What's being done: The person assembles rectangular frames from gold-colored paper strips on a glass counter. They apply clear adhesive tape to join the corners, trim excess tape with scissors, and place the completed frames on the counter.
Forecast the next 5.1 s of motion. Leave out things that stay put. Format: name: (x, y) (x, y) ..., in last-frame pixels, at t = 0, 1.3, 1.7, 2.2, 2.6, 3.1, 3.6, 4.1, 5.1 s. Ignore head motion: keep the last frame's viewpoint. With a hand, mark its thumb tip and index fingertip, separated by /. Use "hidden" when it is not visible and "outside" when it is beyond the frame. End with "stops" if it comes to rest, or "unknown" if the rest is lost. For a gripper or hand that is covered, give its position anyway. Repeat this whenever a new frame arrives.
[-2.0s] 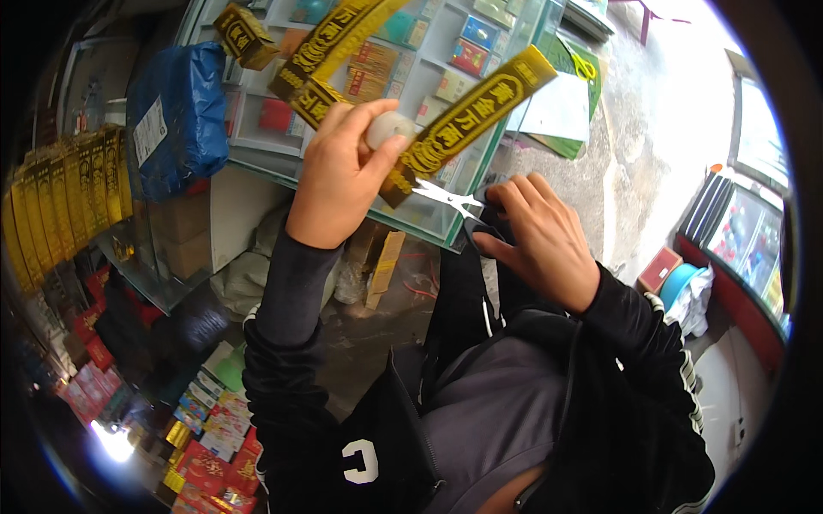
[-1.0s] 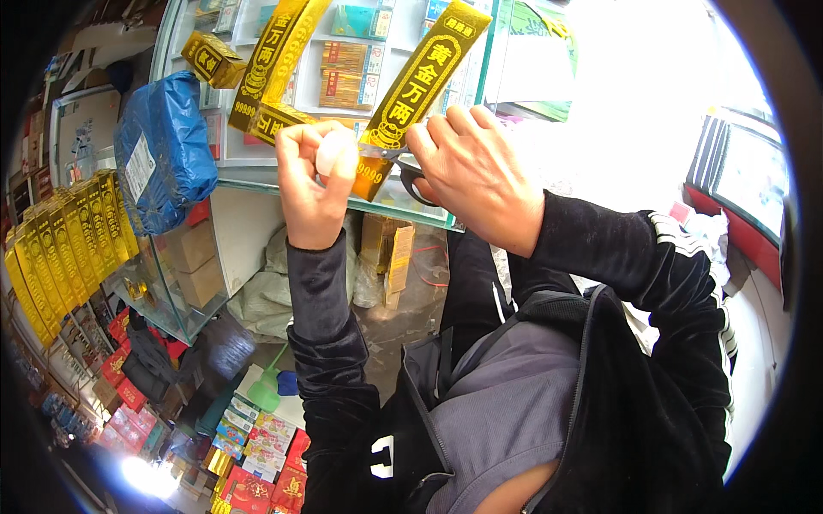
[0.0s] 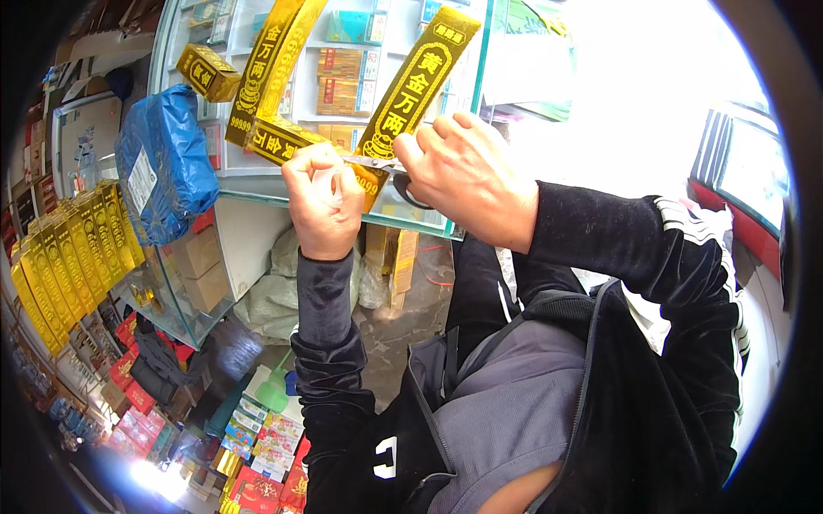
clear tape roll: (329, 188) hidden (319, 281) (441, 270) (528, 259) (493, 193) (432, 145) (472, 162) (513, 149)
black-handled scissors: (390, 166) outside stops
U-shaped gold paper frame: (275, 143) (277, 144) (292, 147) stops
left hand: (349, 169)/(325, 156) (346, 226)/(308, 163) (301, 291)/(271, 193) (459, 284)/(385, 134) (515, 271)/(457, 216) (513, 208)/(439, 136) (393, 142)/(353, 85) (462, 152)/(424, 72) (526, 143)/(483, 92)
right hand: (420, 179)/(419, 153) (367, 164)/(342, 149) (379, 262)/(338, 225) (518, 257)/(509, 236) (586, 254)/(585, 229) (582, 203)/(558, 120) (500, 166)/(456, 35) (554, 166)/(554, 132) (592, 150)/(577, 56)

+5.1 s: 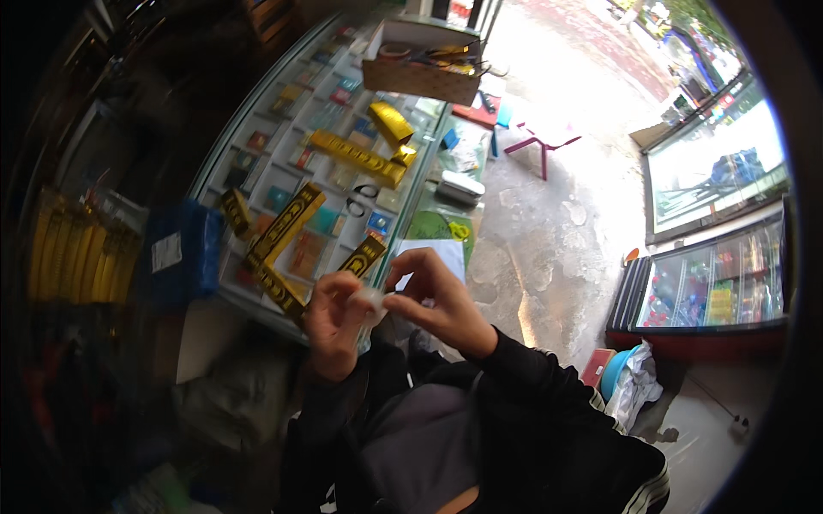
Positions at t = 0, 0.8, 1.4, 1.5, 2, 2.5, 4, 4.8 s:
clear tape roll: (368, 306) hidden hidden hidden hidden (386, 206) stops
U-shaped gold paper frame: (279, 289) (271, 281) (262, 273) (256, 269) (250, 263) (251, 274) (265, 251) (264, 252)
short gold paper box: (237, 215) (237, 215) (251, 210) (251, 192) (338, 232) (346, 241) (331, 306) (333, 311)
left hand: (363, 301)/(353, 284) (335, 302)/(297, 283) (301, 325)/(294, 296) (278, 326)/(281, 296) (294, 320)/(274, 290) (365, 310)/(343, 279) (330, 332)/(308, 310) (330, 337)/(312, 319)
right hand: (387, 304)/(393, 270) (395, 216)/(384, 198) (256, 202)/(239, 203) (264, 183)/(244, 186) (348, 241)/(350, 216) (335, 242)/(364, 225) (363, 293)/(336, 273) (366, 297)/(344, 281)

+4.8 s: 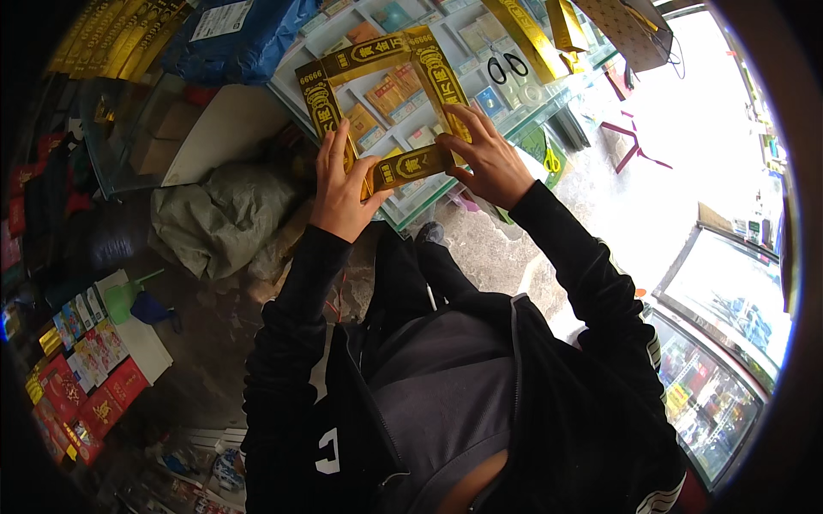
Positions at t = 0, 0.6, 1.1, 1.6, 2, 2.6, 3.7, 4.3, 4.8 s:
short gold paper box: (411, 166) (431, 213) (439, 211) (438, 197) (408, 169) (419, 164) stops
left hand: (384, 193)/(377, 162) (428, 228)/(426, 175) (419, 234)/(415, 184) (429, 227)/(424, 163) (372, 205)/(358, 147) (387, 201)/(372, 146) (388, 194)/(369, 157) (385, 192)/(370, 156) (386, 193)/(376, 161)
right hand: (453, 170)/(440, 139) (463, 228)/(448, 180) (480, 224)/(468, 175) (472, 204)/(458, 164) (462, 164)/(452, 135) (477, 162)/(467, 133) (460, 173)/(450, 139) (451, 179)/(442, 146) (460, 174)/(450, 148)

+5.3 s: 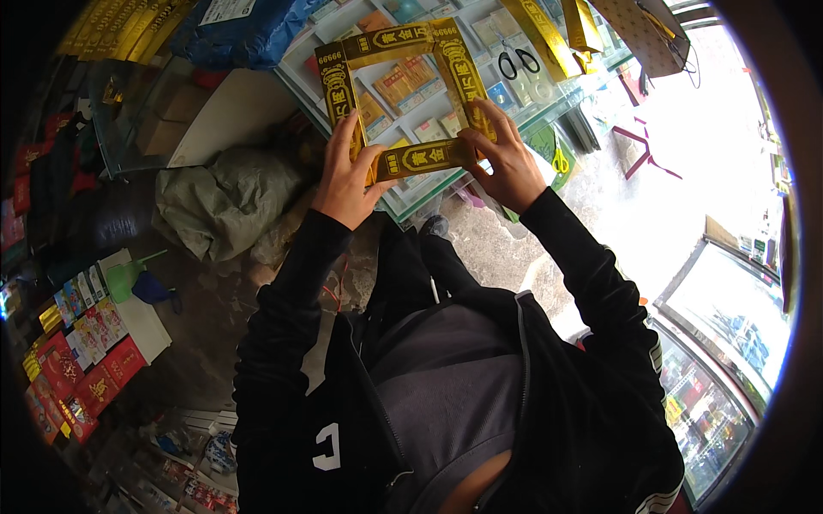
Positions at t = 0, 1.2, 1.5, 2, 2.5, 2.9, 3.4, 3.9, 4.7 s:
U-shaped gold paper frame: (387, 40) (388, 38) (387, 38) (386, 37) (382, 29) (370, 16) stops
short gold paper box: (419, 158) (416, 155) (417, 155) (418, 152) (414, 141) (421, 114) stops
left hand: (391, 182)/(384, 149) (381, 179)/(361, 142) (380, 181)/(363, 141) (385, 178)/(365, 140) (379, 168)/(324, 140) (385, 147)/(348, 109) (388, 150)/(376, 108) (389, 148)/(347, 99) (379, 155)/(333, 119)
right hand: (469, 164)/(462, 135) (468, 167)/(466, 127) (468, 165)/(480, 120) (465, 163)/(477, 125) (465, 150)/(490, 113) (468, 115)/(489, 81) (470, 117)/(490, 82) (468, 118)/(489, 82) (476, 129)/(493, 91)

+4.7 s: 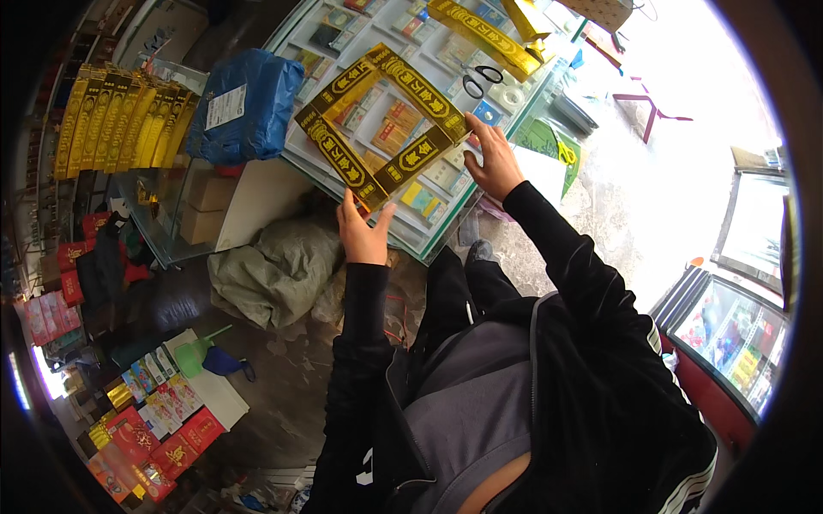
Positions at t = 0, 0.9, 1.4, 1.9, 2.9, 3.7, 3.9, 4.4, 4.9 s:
clear tape roll: (512, 96) (512, 96) (512, 96) (512, 96) (512, 96) (517, 129) (522, 141) (552, 161) (578, 187)
U-shaped gold paper frame: (342, 86) (356, 148) (356, 147) (350, 94) stops
short gold paper box: (414, 158) (469, 181) (470, 177) (421, 173) (415, 179) stops
left hand: (391, 204)/(343, 183) (469, 258)/(428, 212) (475, 259)/(442, 214) (404, 226)/(362, 190) (393, 226)/(340, 200) (489, 180)/(472, 149) (529, 187)/(495, 151) (542, 193)/(522, 168) (556, 201)/(556, 188)
right hand: (468, 154)/(470, 114) (512, 147)/(488, 115) (508, 137)/(486, 110) (491, 172)/(476, 129) (513, 153)/(502, 125) (545, 143)/(520, 127) (549, 159)/(519, 140) (564, 193)/(532, 161) (588, 214)/(564, 174)

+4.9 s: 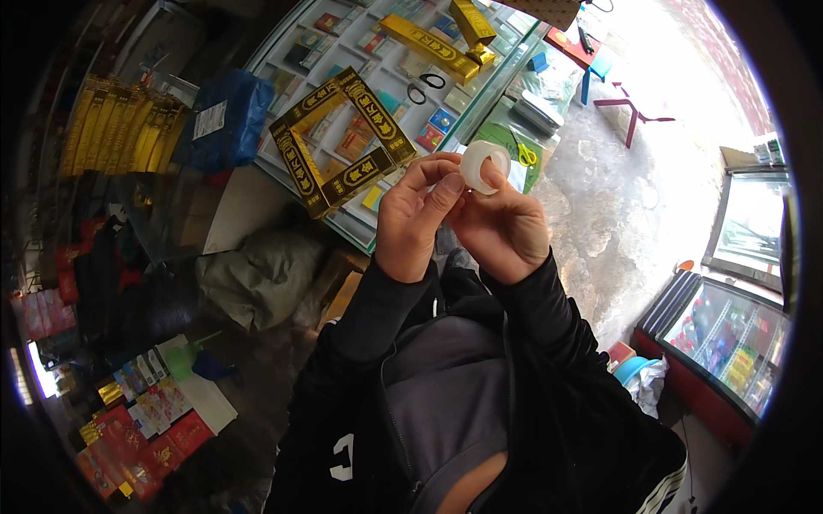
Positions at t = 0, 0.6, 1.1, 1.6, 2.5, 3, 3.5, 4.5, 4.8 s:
clear tape roll: (485, 167) (481, 195) (441, 241) (411, 232) (460, 192) (485, 172) (484, 209) (457, 202) (467, 195)
U-shaped gold paper frame: (312, 102) (312, 102) (312, 102) (312, 102) (323, 113) (348, 114) stops
short gold paper box: (356, 176) (356, 176) (356, 176) (356, 176) (380, 192) (400, 185) stops
left hand: (455, 179)/(460, 169) (432, 193)/(447, 197) (385, 218)/(385, 210) (366, 210)/(370, 198) (330, 237)/(353, 177) (370, 226)/(377, 176) (442, 196)/(434, 167) (418, 213)/(444, 143) (419, 212)/(441, 126)
right hand: (491, 189)/(469, 156) (482, 211)/(493, 178) (416, 232)/(425, 220) (395, 225)/(400, 218) (436, 133)/(445, 132) (491, 155)/(486, 157) (468, 192)/(476, 191) (446, 190)/(453, 188) (455, 179)/(460, 181)

